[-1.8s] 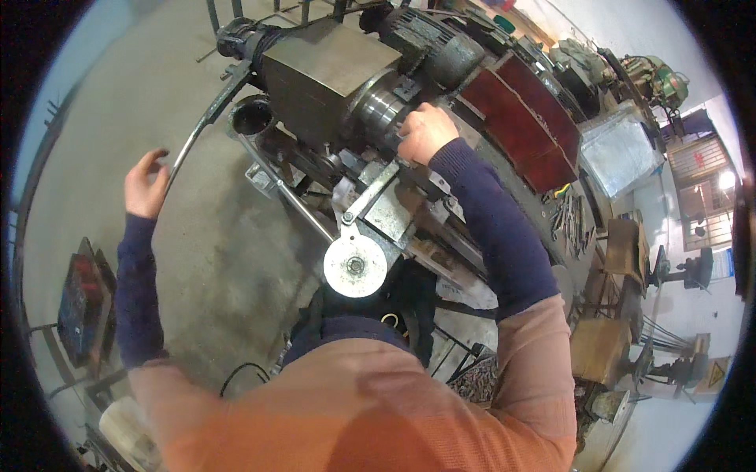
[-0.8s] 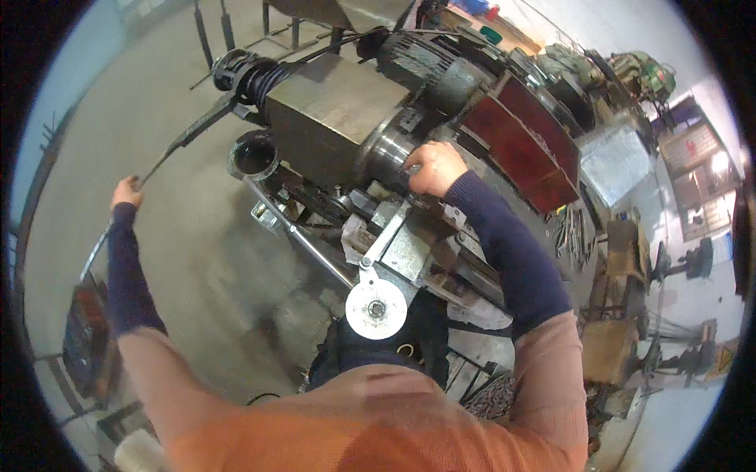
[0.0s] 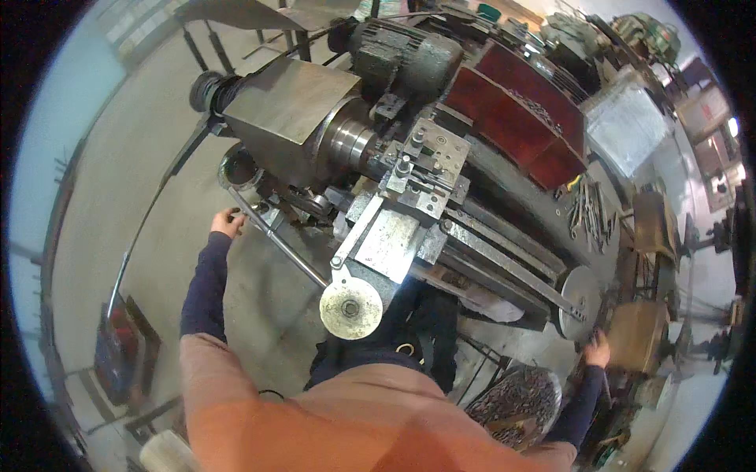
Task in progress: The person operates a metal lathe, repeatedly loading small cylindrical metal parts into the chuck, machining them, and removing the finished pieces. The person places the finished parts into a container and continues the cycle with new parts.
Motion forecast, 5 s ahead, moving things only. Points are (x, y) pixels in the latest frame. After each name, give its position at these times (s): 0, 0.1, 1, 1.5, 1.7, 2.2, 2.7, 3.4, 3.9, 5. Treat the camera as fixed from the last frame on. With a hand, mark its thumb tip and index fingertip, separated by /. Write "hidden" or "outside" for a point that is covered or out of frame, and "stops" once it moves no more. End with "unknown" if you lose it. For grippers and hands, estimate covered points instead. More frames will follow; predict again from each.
long steel collet lever: (150, 208) (150, 208) (150, 208) (150, 208) (150, 208) (150, 208) (150, 208) (160, 229) (178, 226) (178, 226)
carriage lever with large steel disc: (600, 360) (596, 350) (571, 370) (586, 353) (598, 350) (601, 367) stops
lathe switch handle: (241, 214) (243, 217) hidden hidden hidden (256, 210) (253, 215) (257, 220) stops
small cylindrical metal part: (378, 152) (378, 152) (378, 152) (378, 152) (378, 152) (378, 152) (378, 152) (367, 147) (390, 217) (432, 285)
left hand: (244, 216)/(239, 211) (230, 207)/(229, 203) (251, 194)/(248, 194) (250, 191)/(249, 193) (258, 192)/(256, 193) (267, 213)/(254, 210) (256, 221)/(251, 218) (156, 244)/(153, 256) (246, 249)/(241, 236) (416, 291)/(425, 308)
right hand: (590, 346)/(599, 330) (590, 358)/(599, 345) (558, 389)/(565, 392) (582, 368)/(591, 372) (595, 355)/(603, 358) (537, 368)/(548, 359) (561, 280)/(568, 256) (375, 165)/(373, 156) (404, 265)/(388, 243) (449, 333)/(437, 307)

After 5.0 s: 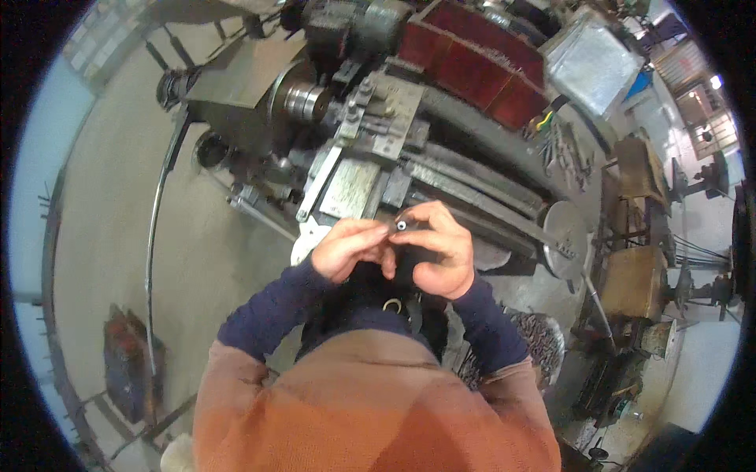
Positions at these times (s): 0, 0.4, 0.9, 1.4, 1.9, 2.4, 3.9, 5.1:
small cylindrical metal part: (400, 225) (510, 56) hidden hidden hidden hidden hidden hidden
small cylindrical metal part: hidden hidden hidden hidden (518, 365) (526, 332) (441, 272) (402, 232)
left hand: (379, 226)/(392, 245) (308, 202)/(323, 207) (262, 186)/(263, 174) (268, 174)/(265, 166) (267, 175)/(266, 168) (319, 214)/(325, 198) (444, 284)/(446, 274) (381, 226)/(398, 238)
right hand: (419, 266)/(400, 237) (511, 84)/(520, 57) (552, 329)/(561, 314) (515, 379)/(519, 371) (518, 372)/(521, 374) (546, 356)/(536, 338) (482, 310)/(445, 286) (423, 283)/(408, 250)

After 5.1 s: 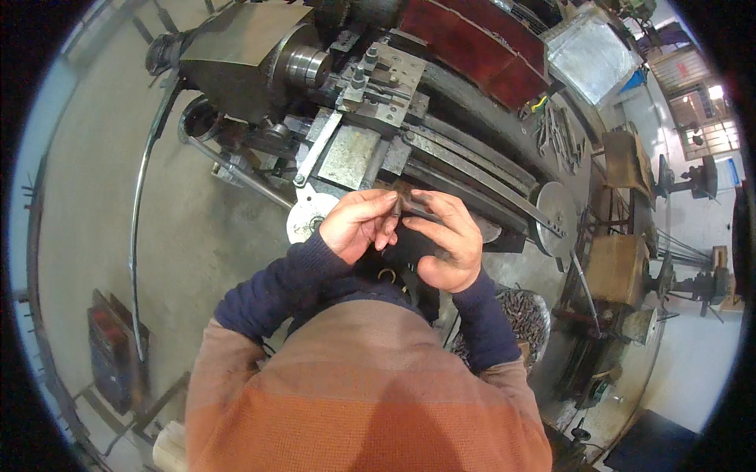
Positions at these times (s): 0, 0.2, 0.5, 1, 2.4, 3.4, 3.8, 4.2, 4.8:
long steel collet lever: (138, 189) (138, 189) (138, 189) (138, 189) (137, 204) (110, 184) stops
carriage lever with large steel disc: (587, 289) (587, 289) (587, 289) (587, 289) (587, 289) (587, 289) (580, 283) (563, 290) (550, 291)
lathe switch handle: (220, 169) (220, 169) (220, 169) (220, 169) (220, 169) (205, 165) (209, 167) hidden hidden
small cylindrical metal part: (400, 203) (398, 199) (406, 202) (406, 206) (356, 83) (336, 86) stops
left hand: (387, 193)/(403, 207) (386, 187)/(400, 206) (394, 200)/(400, 214) (391, 205)/(395, 207) (148, 229)/(137, 222) (208, 172)/(206, 172) (191, 161)/(191, 162) (211, 143)/(209, 147) (207, 150)/(205, 151)
right hand: (428, 253)/(414, 218) (434, 248)/(418, 212) (425, 245)/(407, 214) (416, 243)/(402, 214) (348, 89)/(338, 77) (541, 211)/(541, 192) (575, 290)/(582, 285) (559, 308)/(564, 313) (542, 313)/(548, 320)

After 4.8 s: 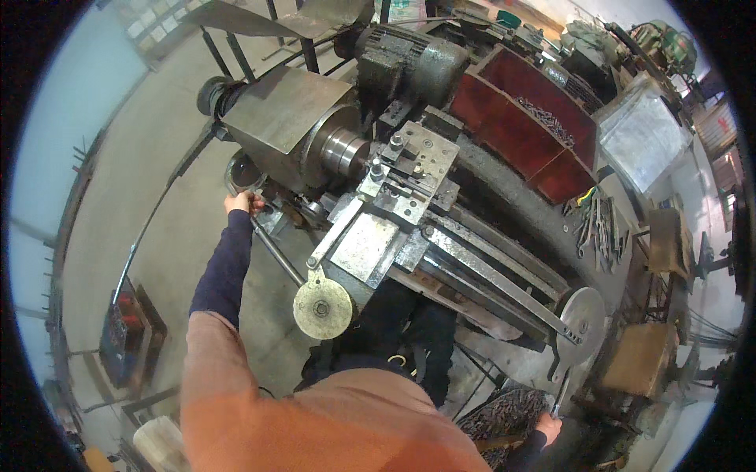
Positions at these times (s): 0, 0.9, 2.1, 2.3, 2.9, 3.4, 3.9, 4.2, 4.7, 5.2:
long steel collet lever: (151, 215) (151, 215) (173, 213) (180, 221) (173, 223) stops
carriage lever with large steel disc: (560, 395) (601, 396) stops
small cylindrical metal part: (375, 160) (375, 160) (368, 153) (366, 150) (394, 264) (395, 284) (399, 278) (388, 284) (383, 291) (386, 285)
left hand: (250, 195)/(248, 195) (260, 208)/(251, 201) (170, 220)/(167, 230) (188, 239)/(175, 241) (376, 273)/(370, 273) (375, 284)/(385, 304) (368, 284)/(373, 297) (358, 289)/(365, 299) (352, 291)/(365, 311) (356, 291)/(369, 314)
right hand: (549, 414)/(554, 421) (554, 399)/(571, 394) (361, 170)/(369, 159) (361, 172)/(367, 160) (388, 318)/(379, 292) (393, 344)/(383, 304) (383, 337)/(379, 299) (377, 336)/(365, 306) (366, 346)/(358, 310) (373, 347)/(365, 306)

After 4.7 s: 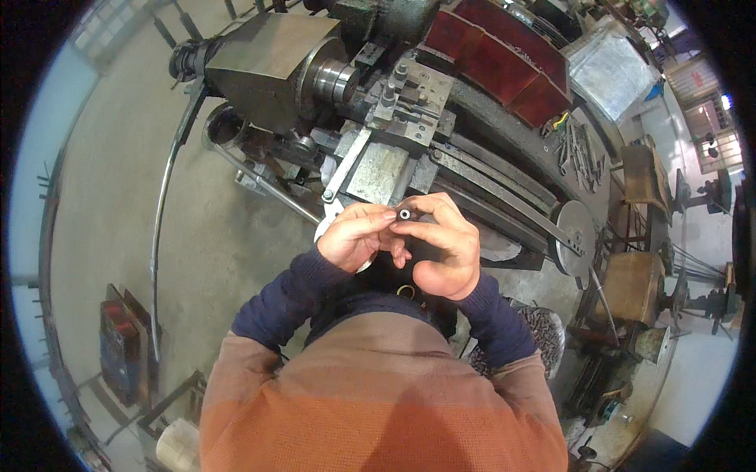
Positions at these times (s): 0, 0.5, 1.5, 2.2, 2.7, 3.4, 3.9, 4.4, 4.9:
long steel collet lever: (162, 198) (162, 198) (162, 198) (162, 198) (157, 210) (129, 173) (129, 190) stops
cross-slide lever with brass disc: (268, 189) (268, 189) (268, 189) (268, 189) (268, 189) (268, 189) (268, 189) (266, 185) (256, 226)
carriage lever with large steel disc: (604, 301) (604, 301) (604, 301) (604, 301) (604, 301) (604, 301) (604, 301) (599, 299) (588, 312)
lathe switch handle: (242, 177) (242, 177) (242, 177) (242, 177) (242, 177) (242, 177) (220, 166) (230, 164) (243, 161)
small cylindrical metal part: (404, 215) (405, 209) (400, 200) (382, 97) (376, 99) (379, 101) (361, 95) stops
left hand: (386, 211)/(402, 230) (389, 211)/(406, 232) (382, 198)/(387, 200) (153, 219)/(147, 213) (170, 235)/(159, 238) (133, 187)/(130, 175) (223, 171)/(221, 168) (222, 151)/(227, 161) (201, 211)/(204, 217)
right hand: (416, 261)/(402, 225) (421, 261)/(406, 221) (407, 241)/(392, 208) (385, 107)/(377, 96) (378, 106)/(367, 96) (378, 109)/(367, 95) (560, 229)/(561, 211) (587, 295)/(596, 284) (583, 324)/(588, 324)

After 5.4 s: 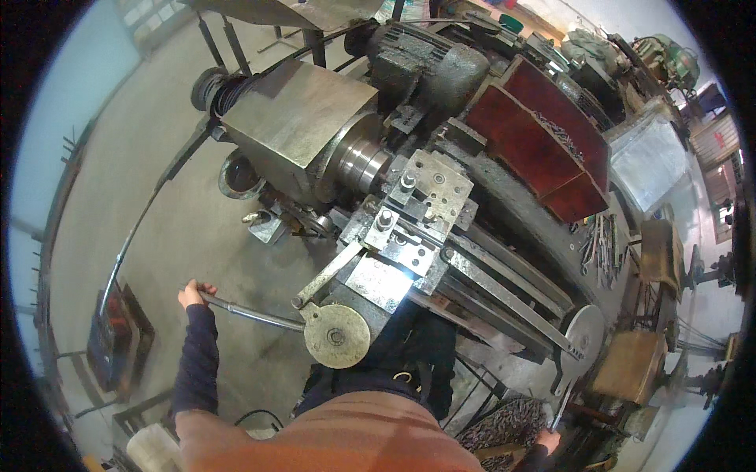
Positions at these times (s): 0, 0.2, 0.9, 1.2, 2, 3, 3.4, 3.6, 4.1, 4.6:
long steel collet lever: (141, 219) (141, 219) (141, 219) (141, 219) (141, 219) (152, 275) (171, 229) (176, 225) (194, 184) (198, 179)
carriage lever with large steel disc: (560, 411) (561, 408) (574, 395) (597, 387) (604, 413) stops
small cylindrical metal part: (384, 170) (384, 170) (384, 170) (384, 170) (384, 170) (408, 156) (552, 129) hidden hidden hidden
left hand: (193, 279)/(196, 281) (194, 275)/(197, 277) (186, 267)/(183, 268) (234, 224)/(226, 212) (261, 225)/(257, 218) (176, 284)/(170, 288) (175, 268)/(163, 263) (185, 255)/(166, 242) (188, 209)/(175, 199) (187, 194)/(175, 192)
right hand: (545, 429)/(551, 432) (543, 430)/(551, 433) (568, 406)/(574, 406) (590, 384)/(601, 382) (603, 346)/(610, 330) (399, 174)/(399, 169) (556, 150)/(556, 129) (569, 193)/(578, 160) (560, 430)/(570, 420) (497, 451)/(502, 447)

